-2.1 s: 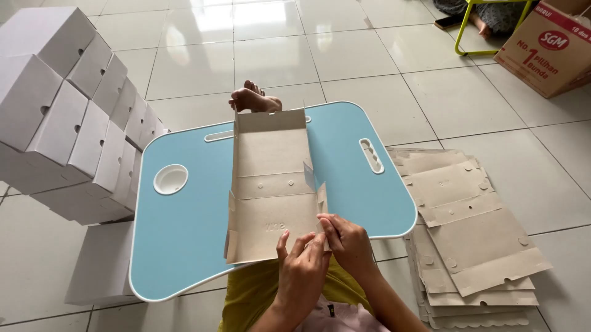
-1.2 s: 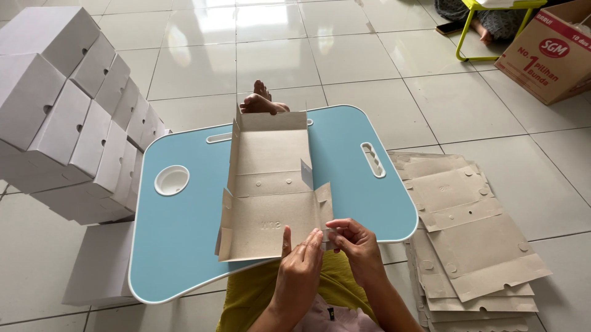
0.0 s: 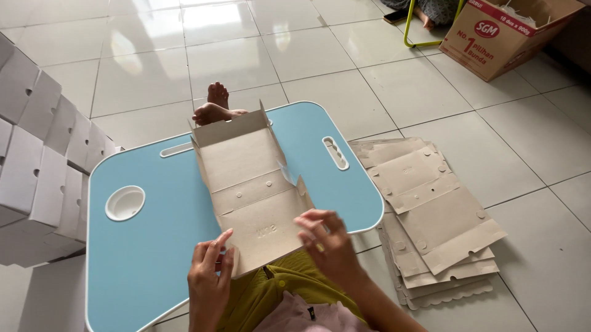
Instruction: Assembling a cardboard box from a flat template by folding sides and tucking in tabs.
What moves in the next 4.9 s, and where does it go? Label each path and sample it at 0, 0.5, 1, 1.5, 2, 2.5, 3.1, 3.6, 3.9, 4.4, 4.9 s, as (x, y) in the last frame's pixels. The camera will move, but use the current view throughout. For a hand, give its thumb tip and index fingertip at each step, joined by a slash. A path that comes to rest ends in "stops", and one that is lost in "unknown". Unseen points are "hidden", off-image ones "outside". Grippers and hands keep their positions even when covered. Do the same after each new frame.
white and tan folding cardboard box: (251, 192) (265, 190) (266, 183) (263, 178) (261, 183) (246, 192) (247, 185) (249, 185) (252, 187) (250, 189) (248, 190)
left hand: (232, 252)/(230, 231) (243, 273)/(232, 257) (252, 246)/(234, 224) (259, 238)/(238, 215) (233, 237)/(223, 222) (209, 207)/(204, 194) (277, 167)/(276, 168) (279, 182)/(283, 178) (286, 183)/(287, 177) stops
right hand: (301, 232)/(297, 221) (258, 278)/(249, 256) (276, 250)/(272, 233) (274, 247)/(263, 226) (248, 261)/(239, 242) (316, 181)/(317, 185) (296, 179)/(300, 197) (295, 175)/(300, 185) (296, 178)/(302, 188) (295, 181)/(300, 193) (295, 178)/(297, 188)

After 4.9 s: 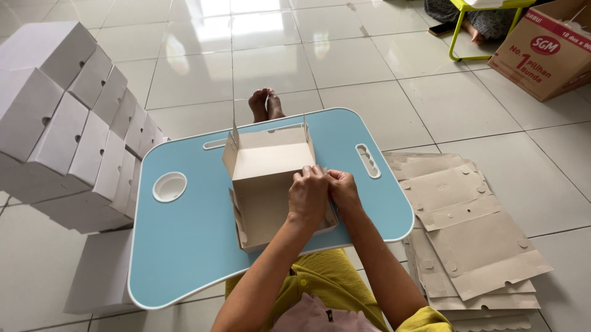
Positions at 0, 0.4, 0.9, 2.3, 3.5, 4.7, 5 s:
white and tan folding cardboard box: (276, 183) (276, 184) (277, 181) (276, 178) (277, 175) (294, 177) (299, 178)
left hand: (316, 181)/(315, 175) (313, 184)/(313, 177) (311, 178)/(310, 177) (315, 179)/(313, 171) (318, 186)/(322, 182) (257, 205)/(242, 184) (265, 209)/(255, 189)
right hand: (322, 175)/(323, 184) (322, 176)/(323, 185) (320, 174)/(322, 184) (317, 174)/(323, 185) (319, 170)/(319, 175) (257, 183)/(256, 184) (259, 188)/(257, 189)

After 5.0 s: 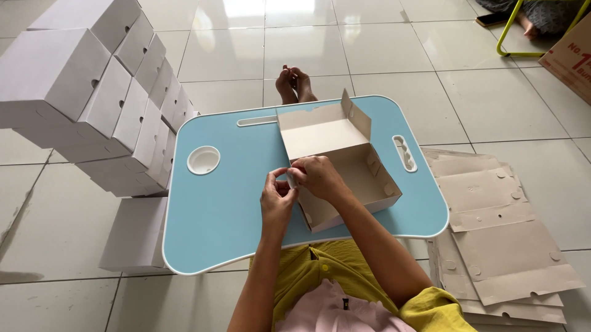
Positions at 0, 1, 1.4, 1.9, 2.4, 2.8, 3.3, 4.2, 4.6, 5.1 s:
white and tan folding cardboard box: (334, 163) (337, 165) (341, 167) (340, 170) (342, 168) (341, 168) (328, 166) (320, 160) (312, 187) (313, 182)
left hand: (297, 191)/(288, 170) (300, 191)/(289, 177) (302, 190)/(289, 177) (301, 189)/(287, 178) (299, 184)/(293, 173) (301, 182)/(298, 180) (264, 166)/(258, 161) (285, 145)/(283, 150) (259, 162)/(261, 166) (303, 205)/(293, 225)
right hand: (293, 169)/(290, 170) (315, 186)/(305, 180) (311, 190)/(303, 183) (305, 190)/(302, 188) (316, 187)/(307, 179) (304, 187)/(299, 184) (369, 129)/(356, 122) (355, 142)/(360, 142) (349, 178)/(380, 135) (358, 180)/(376, 147)

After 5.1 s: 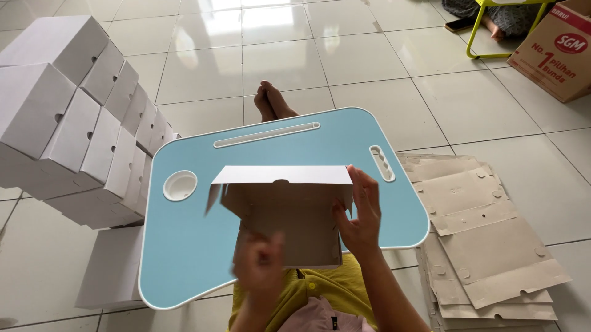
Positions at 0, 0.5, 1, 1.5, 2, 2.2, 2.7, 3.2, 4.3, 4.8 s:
white and tan folding cardboard box: (288, 210) (284, 216) (272, 206) (270, 203) (274, 200) (275, 198) (271, 200) (287, 200) (327, 209) (331, 196)
left hand: (279, 235)/(270, 257) (343, 209)/(328, 198) (311, 192)/(318, 180) (312, 191)/(314, 177) (319, 193)/(320, 187) (322, 193)/(321, 189) (327, 196)/(327, 190) (244, 211)/(208, 210) (293, 229)/(292, 212) (283, 213)/(277, 211)
right hand: (334, 203)/(347, 170) (330, 203)/(337, 178) (345, 196)/(345, 188) (336, 184)/(328, 181) (325, 188)/(324, 184) (325, 189)/(323, 188) (326, 196)/(326, 190) (342, 191)/(352, 176) (322, 226)/(329, 228) (294, 210)/(294, 208)

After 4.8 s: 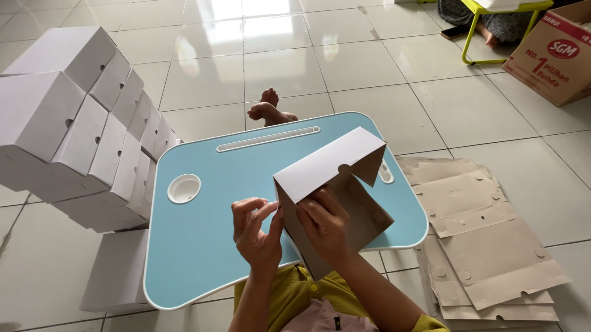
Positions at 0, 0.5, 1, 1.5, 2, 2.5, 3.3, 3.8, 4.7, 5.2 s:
white and tan folding cardboard box: (332, 192) (334, 188) (330, 190) (328, 190) (322, 188) (319, 188) (315, 177) (315, 180) (308, 178) (308, 181)
left hand: (286, 209)/(280, 206) (291, 212)/(284, 207) (287, 210)/(280, 208) (285, 211)/(278, 207) (281, 210)/(274, 207) (275, 207)/(272, 203) (280, 198)/(276, 194) (279, 199)/(275, 196) (269, 198)/(265, 195) (268, 201)/(264, 196)
right hand: (296, 205)/(296, 203) (299, 211)/(294, 203) (297, 217)/(295, 205) (291, 219)/(291, 201) (288, 216)/(286, 199) (286, 220)/(284, 196) (291, 197)/(297, 194) (291, 200)/(288, 200) (278, 201)/(276, 196) (276, 204)/(275, 198)

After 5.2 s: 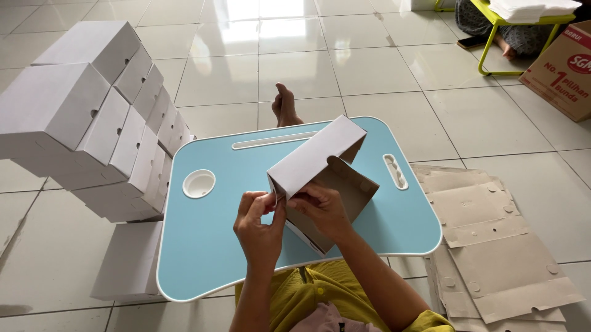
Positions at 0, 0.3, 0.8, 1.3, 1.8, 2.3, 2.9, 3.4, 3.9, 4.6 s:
white and tan folding cardboard box: (323, 181) (318, 178) (321, 175) (325, 178) (326, 169) (331, 178) (335, 174) (332, 177) (330, 176) (327, 177)
left hand: (284, 198)/(279, 193) (283, 195)/(278, 192) (290, 194)/(286, 192) (289, 194)/(287, 194) (287, 194)/(281, 195) (287, 192)/(272, 182) (295, 187)/(276, 175) (296, 186)/(285, 175) (298, 186)/(286, 176) (293, 191)/(279, 177)
right hand: (290, 202)/(290, 196) (293, 202)/(293, 198) (301, 200)/(299, 198) (304, 199)/(300, 197) (309, 188)/(302, 196) (303, 197)/(299, 197) (307, 191)/(301, 191) (305, 189)/(301, 188) (304, 189)/(300, 189) (299, 195)/(295, 193)

